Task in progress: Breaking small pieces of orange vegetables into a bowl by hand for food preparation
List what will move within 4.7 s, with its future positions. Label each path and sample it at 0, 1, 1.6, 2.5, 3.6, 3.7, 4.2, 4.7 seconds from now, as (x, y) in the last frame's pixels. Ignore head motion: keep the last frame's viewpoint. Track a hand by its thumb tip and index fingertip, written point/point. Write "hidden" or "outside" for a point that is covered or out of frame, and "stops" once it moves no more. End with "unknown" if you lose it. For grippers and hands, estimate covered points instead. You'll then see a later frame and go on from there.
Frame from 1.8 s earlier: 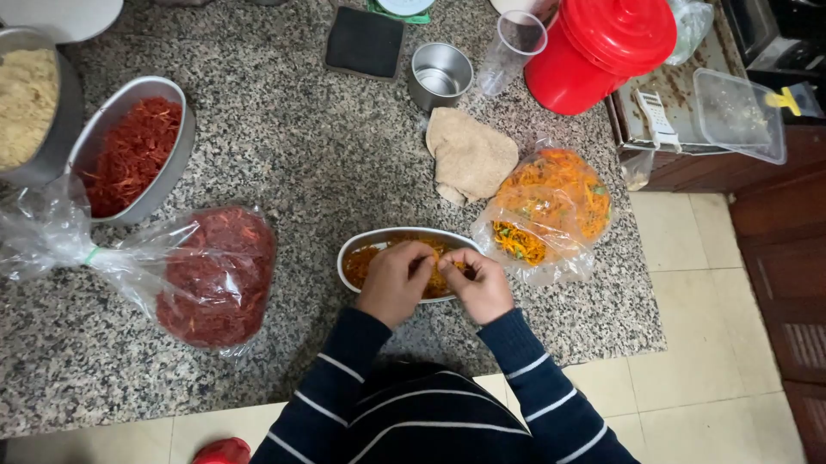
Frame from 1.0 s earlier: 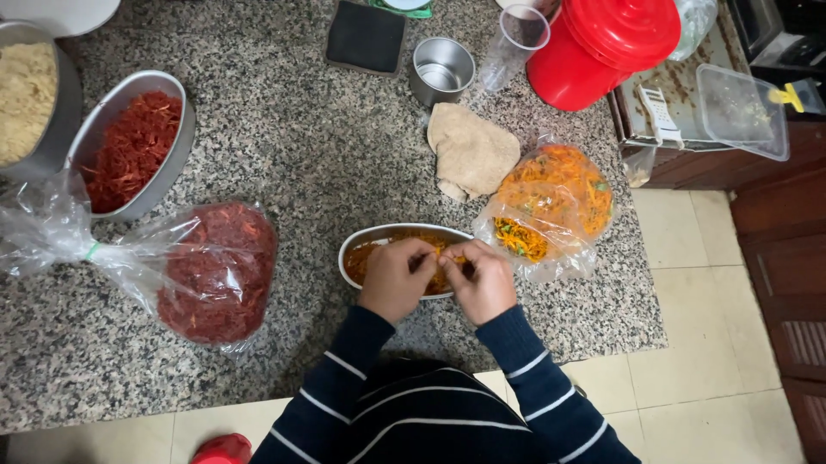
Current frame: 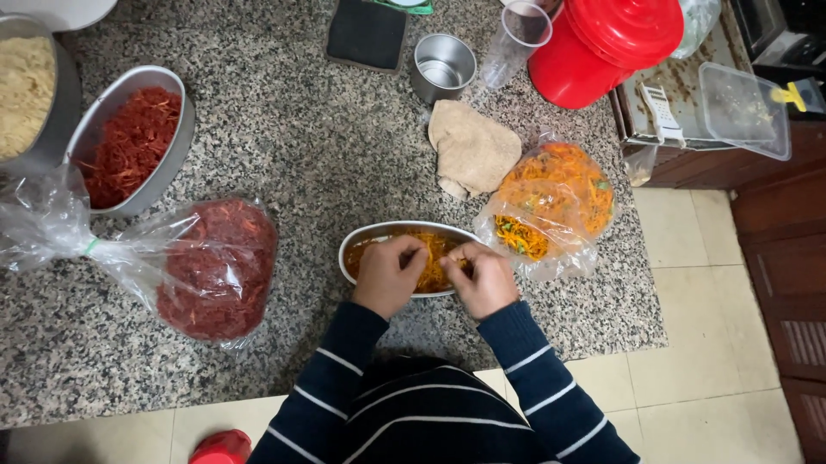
left hand: (424, 249)/(426, 250) (433, 257)/(433, 261) (413, 261)/(413, 261) (446, 262)/(449, 250) (440, 259)/(441, 243) (441, 256)/(446, 253) (418, 245)/(418, 247) (412, 265)/(411, 252)
right hand: (444, 263)/(447, 267) (441, 260)/(439, 261) (450, 255)/(447, 259) (453, 261)/(445, 248) (462, 246)/(450, 251) (461, 247)/(449, 252) (457, 260)/(449, 252) (424, 273)/(424, 250)

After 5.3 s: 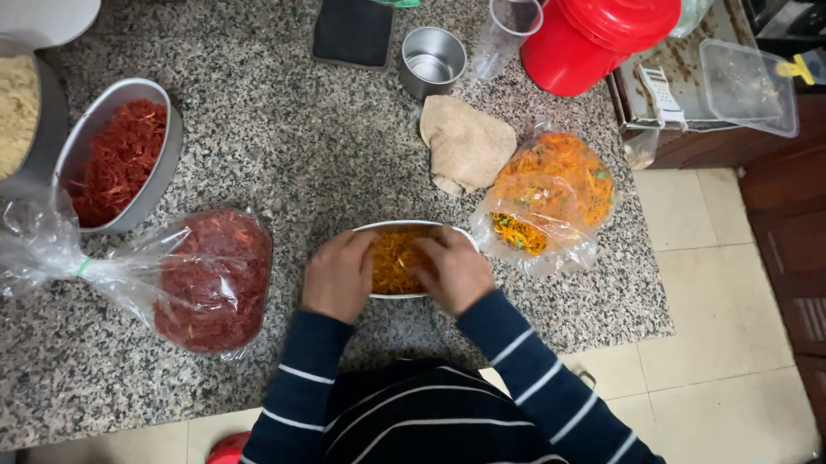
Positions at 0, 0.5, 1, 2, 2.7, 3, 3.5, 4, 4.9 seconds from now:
handful of orange shreds: hidden hidden hidden (522, 244) (440, 268) (437, 266) (440, 267) (443, 263) (432, 252)
small green leaf piece: hidden hidden hidden hidden hidden (425, 254) (421, 252) (412, 237) (396, 208)
left hand: (368, 251)/(376, 238) (392, 261)/(399, 252) (382, 264)/(385, 261) (404, 265)/(406, 260) (436, 266)/(442, 242) (420, 255)/(427, 242) (406, 246)/(409, 243) (354, 194)/(353, 188) (421, 248)/(429, 215)
right hand: (415, 272)/(416, 245) (430, 263)/(420, 254) (522, 242)/(527, 225) (539, 232)/(523, 232) (444, 253)/(434, 244) (445, 250)/(435, 248) (445, 252)/(433, 244) (452, 242)/(431, 239) (440, 225)/(423, 229)

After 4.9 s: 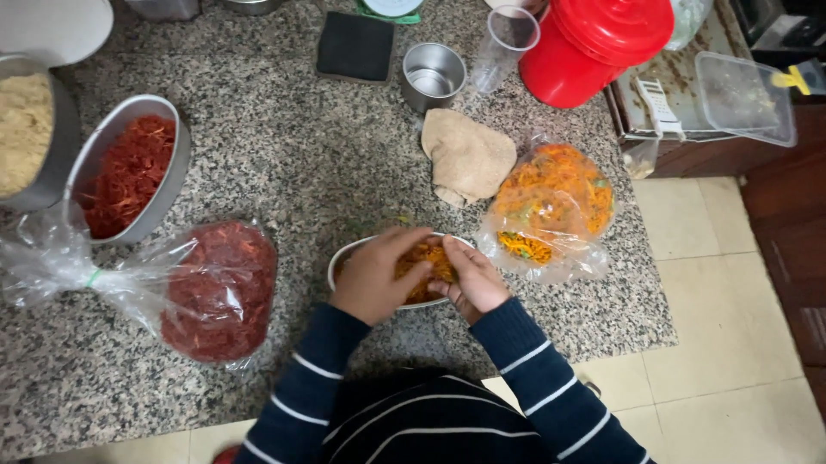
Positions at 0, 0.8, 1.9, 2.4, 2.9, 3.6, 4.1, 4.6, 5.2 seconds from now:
handful of orange shreds: (436, 263) (434, 271) (435, 270) (451, 265) (440, 265) (442, 271) (445, 272) (454, 266) (443, 273)
left hand: (426, 260)/(433, 227) (409, 257)/(415, 256) (414, 261)/(413, 263) (398, 272)/(398, 266) (415, 262)/(421, 261) (420, 261)/(422, 258) (418, 257)/(419, 256) (403, 259)/(408, 261) (421, 266)/(417, 268)
right hand: (444, 237)/(427, 240) (422, 276)/(417, 256) (422, 266)/(421, 262) (436, 259)/(434, 254) (432, 257)/(427, 252) (423, 263)/(426, 263) (425, 259)/(423, 261) (437, 256)/(434, 255) (422, 268)/(424, 264)

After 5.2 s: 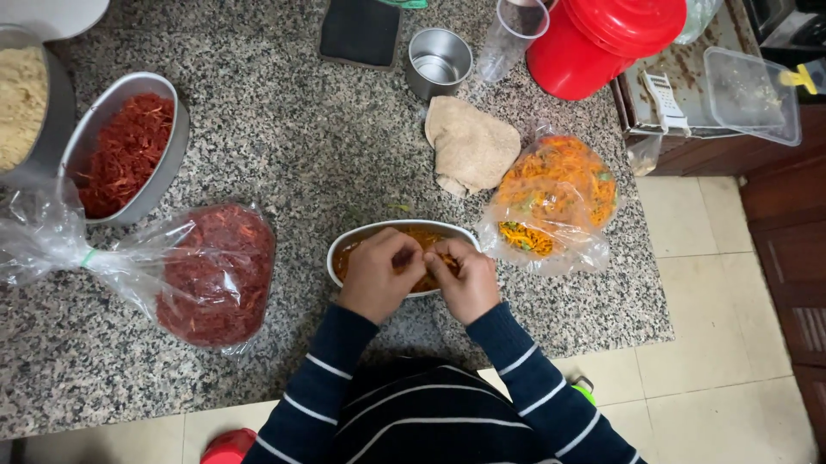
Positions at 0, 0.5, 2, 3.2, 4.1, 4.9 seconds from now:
handful of orange shreds: (444, 262) (460, 255) (441, 275) (432, 262) (448, 260) (446, 258)
left hand: (422, 254)/(418, 256) (387, 241)/(390, 244) (405, 253)/(407, 251) (409, 244)/(414, 249) (400, 257)/(398, 251) (420, 254)/(418, 253)
right hand: (423, 256)/(424, 252) (445, 244)/(439, 244) (437, 246)/(427, 252) (427, 255)/(421, 240) (435, 259)/(429, 242) (431, 257)/(431, 242)

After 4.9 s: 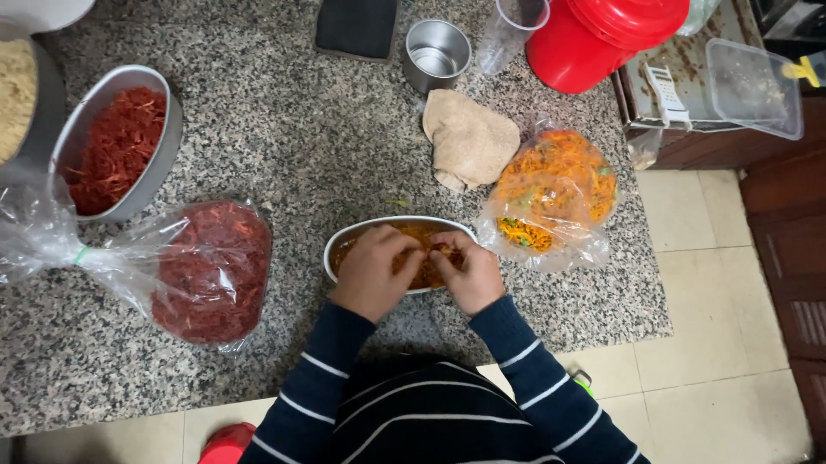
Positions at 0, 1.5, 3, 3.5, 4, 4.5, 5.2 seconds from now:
handful of orange shreds: (445, 255) (449, 253) (425, 248) (434, 262) stops
dried red chili piece: (440, 246) (441, 241) (383, 193) stops
left hand: (419, 251)/(417, 250) (416, 251)/(417, 246) (419, 242)/(410, 239) (402, 233)/(402, 245) (417, 246)/(417, 239) (419, 244)/(422, 238) (401, 246)/(417, 230)
right hand: (430, 254)/(430, 238) (438, 247)/(433, 233) (422, 251)/(421, 240) (431, 252)/(425, 257) (436, 248)/(427, 249) (436, 247)/(425, 260) (434, 254)/(419, 247)

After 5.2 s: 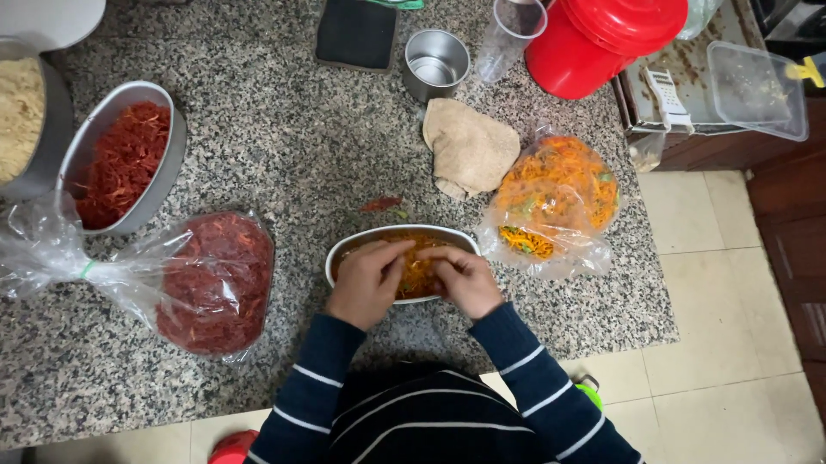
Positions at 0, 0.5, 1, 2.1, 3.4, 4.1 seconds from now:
handful of orange shreds: (435, 268) (431, 261) (435, 267) (424, 263) (423, 270) (454, 267)
left hand: (400, 257)/(416, 241) (416, 263)/(431, 242) (407, 254)/(416, 238) (414, 256)/(415, 257) (412, 271)/(412, 275) (390, 269)/(383, 269)
right hand: (433, 264)/(418, 256) (428, 256)/(426, 262) (425, 261)/(421, 258) (421, 263)/(416, 263) (425, 268)/(427, 273) (437, 259)/(439, 261)

